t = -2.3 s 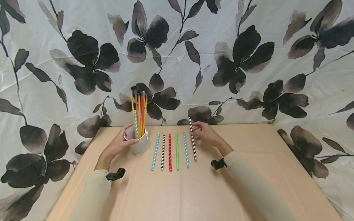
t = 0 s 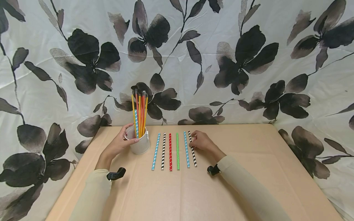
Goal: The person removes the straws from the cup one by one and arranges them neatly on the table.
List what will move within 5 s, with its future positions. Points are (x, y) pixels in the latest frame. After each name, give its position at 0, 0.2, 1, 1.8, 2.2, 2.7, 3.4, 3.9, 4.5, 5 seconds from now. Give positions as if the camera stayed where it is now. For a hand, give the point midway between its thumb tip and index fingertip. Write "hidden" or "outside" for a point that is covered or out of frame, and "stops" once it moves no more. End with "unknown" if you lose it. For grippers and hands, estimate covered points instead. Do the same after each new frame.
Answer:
right hand: (189, 141) (188, 141) (187, 144) (188, 144) (188, 146) (190, 145) (189, 138) (177, 128) (157, 126) (143, 124)

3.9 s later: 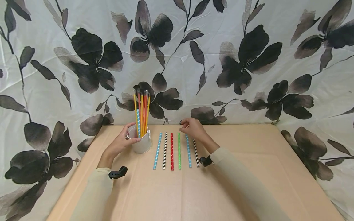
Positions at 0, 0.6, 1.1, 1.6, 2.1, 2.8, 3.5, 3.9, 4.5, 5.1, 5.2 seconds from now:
blue patterned paper straw: (139, 125) (139, 125) (139, 125) (139, 125) (137, 127) (141, 130) (143, 130) (143, 128) (150, 118) (160, 116) (163, 116)
right hand: (179, 127) (160, 125) (146, 123) (136, 118) (135, 116) (140, 116) (137, 133) (138, 129) (147, 113) (157, 109) (160, 109)

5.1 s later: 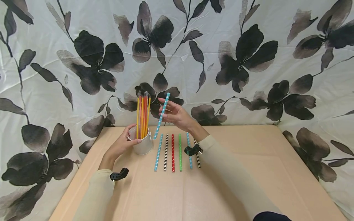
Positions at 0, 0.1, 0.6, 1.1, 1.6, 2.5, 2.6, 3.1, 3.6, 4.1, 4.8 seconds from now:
blue patterned paper straw: (161, 116) (164, 116) (179, 118) (194, 123) (205, 135) (207, 144) (206, 146) (206, 148) (206, 150) (205, 151) (204, 155)
right hand: (160, 107) (162, 107) (176, 107) (193, 110) (205, 120) (206, 132) (206, 133) (203, 136) (201, 140) (200, 140) (199, 145)

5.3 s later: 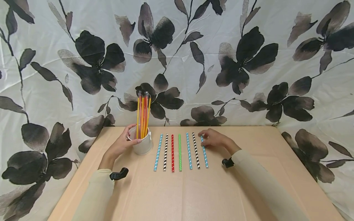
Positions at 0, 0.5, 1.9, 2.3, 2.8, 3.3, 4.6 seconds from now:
yellow plastic straw: hidden (148, 117) (148, 117) (148, 117) (148, 117) (149, 117) (174, 104)
right hand: (199, 141) (199, 142) (176, 120) (161, 120) (148, 120) (145, 121) (170, 101)

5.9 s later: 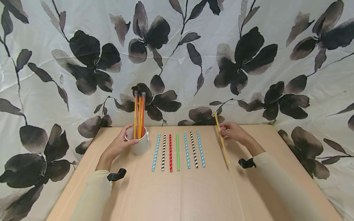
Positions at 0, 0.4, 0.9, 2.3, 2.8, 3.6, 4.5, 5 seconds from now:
yellow plastic straw: (222, 139) (228, 148) (227, 158) stops
right hand: (218, 130) (224, 140) (225, 149) (211, 134) (192, 127) (162, 122) (139, 120) (136, 123)

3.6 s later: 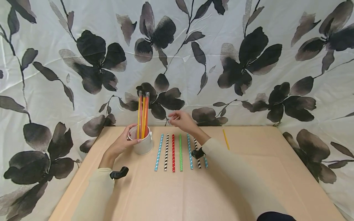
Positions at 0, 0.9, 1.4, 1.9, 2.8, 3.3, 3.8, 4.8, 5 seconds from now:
red plastic straw: (147, 117) (147, 117) (146, 117) (150, 113) (162, 107) (180, 106) (199, 116) (230, 137) (234, 139)
right hand: (167, 119) (144, 118) (142, 121) (147, 117) (161, 102) (178, 101) (197, 108) (227, 129) (230, 131)

